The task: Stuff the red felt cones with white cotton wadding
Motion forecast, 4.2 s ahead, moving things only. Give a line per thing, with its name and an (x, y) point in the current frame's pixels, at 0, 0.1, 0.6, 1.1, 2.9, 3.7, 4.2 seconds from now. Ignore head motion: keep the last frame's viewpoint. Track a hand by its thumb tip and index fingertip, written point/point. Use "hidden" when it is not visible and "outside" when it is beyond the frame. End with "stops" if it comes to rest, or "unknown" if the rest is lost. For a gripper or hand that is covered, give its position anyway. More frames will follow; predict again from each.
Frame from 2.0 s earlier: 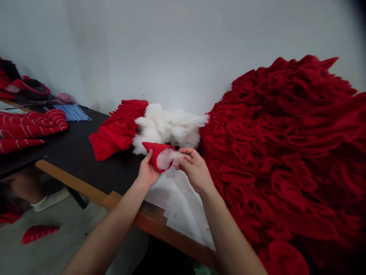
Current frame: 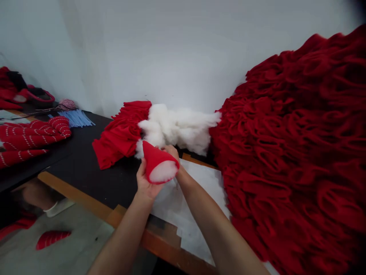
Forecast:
red felt cone: (158, 163) (161, 164) (162, 164) (182, 175) hidden hidden hidden
red felt cone: hidden hidden hidden hidden hidden (124, 138) (185, 200)
left hand: (143, 155)/(156, 149) (148, 156)/(159, 150) (151, 155)/(159, 153) (187, 181)/(175, 157) outside (115, 126)/(118, 128) (184, 187)/(188, 188)
right hand: (161, 152)/(160, 151) (167, 152)/(166, 151) (183, 166)/(183, 160) (205, 177)/(198, 171) outside (172, 151)/(172, 152) (197, 176)/(196, 168)

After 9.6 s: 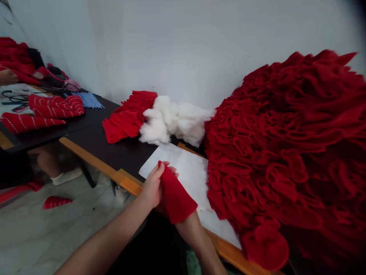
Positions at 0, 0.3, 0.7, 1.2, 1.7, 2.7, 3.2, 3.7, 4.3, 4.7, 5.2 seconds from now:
red felt cone: (176, 196) (177, 183) (166, 181) (158, 169) (167, 166) (167, 166) (167, 166) (167, 166) (167, 166) (167, 161) (172, 164)
clump of white cotton wadding: hidden hidden hidden hidden (194, 117) (211, 123) (244, 133) (202, 174) (202, 194) (203, 190) (177, 181)
left hand: (167, 163)/(169, 165) (169, 160)/(173, 164) (156, 154)/(162, 156) (155, 152)/(156, 153) (151, 145)/(152, 134) (181, 140)/(179, 124) (192, 161)/(195, 144) unknown

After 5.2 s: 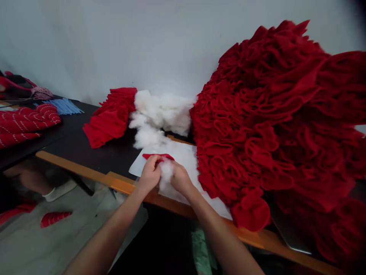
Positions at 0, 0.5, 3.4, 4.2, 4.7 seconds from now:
red felt cone: (159, 158) (159, 159) (170, 175) (163, 169) (165, 174)
clump of white cotton wadding: (166, 173) (165, 172) (169, 201) (164, 190) (162, 201)
left hand: (159, 165)/(165, 161) (159, 168)/(161, 164) (167, 164)/(169, 157) (161, 162)/(163, 155) (170, 172)/(164, 156)
right hand: (168, 173)/(161, 169) (167, 181)/(170, 165) (164, 180)/(159, 164) (168, 186)/(160, 165) (170, 188)/(165, 168)

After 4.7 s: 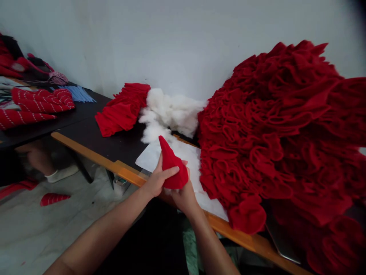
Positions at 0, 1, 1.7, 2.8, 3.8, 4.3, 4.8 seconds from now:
red felt cone: (173, 167) (175, 169) (173, 162) (184, 164) (182, 160) (181, 165) (182, 168)
clump of white cotton wadding: (169, 190) (174, 194) (180, 182) (181, 177) (182, 167) (181, 170) (178, 185)
left hand: (177, 167)/(172, 152) (171, 159)/(177, 156) (168, 157)/(178, 159) (178, 180)/(176, 165) (177, 173)/(172, 161) (173, 172)/(170, 162) (167, 176)/(171, 170)
right hand: (174, 182)/(172, 163) (180, 171)/(182, 165) (187, 178)/(191, 165) (191, 172)/(191, 163) (186, 170)/(190, 165) (188, 175)/(192, 171) (190, 178)/(190, 168)

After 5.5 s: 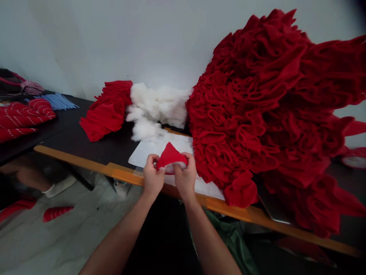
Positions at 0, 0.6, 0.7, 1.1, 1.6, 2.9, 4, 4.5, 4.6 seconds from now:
red felt cone: (171, 157) (172, 158) (167, 160) (171, 161) (167, 160) (175, 160) (161, 165) stops
clump of white cotton wadding: (173, 167) (170, 170) (170, 175) (171, 177) (171, 174) (175, 170) hidden hidden hidden
left hand: (164, 167)/(160, 161) (169, 174)/(162, 159) (166, 171)/(163, 158) (157, 171)/(162, 165) (159, 170)/(160, 167) (165, 169)/(159, 160) (160, 157)/(156, 147) (167, 164)/(158, 147) (169, 165)/(160, 148)
right hand: (177, 166)/(180, 155) (181, 168)/(178, 160) (180, 168)/(175, 161) (183, 170)/(180, 164) (178, 169)/(179, 164) (185, 169)/(188, 166) (169, 182)/(164, 172) (169, 180)/(166, 160) (167, 182)/(165, 160)

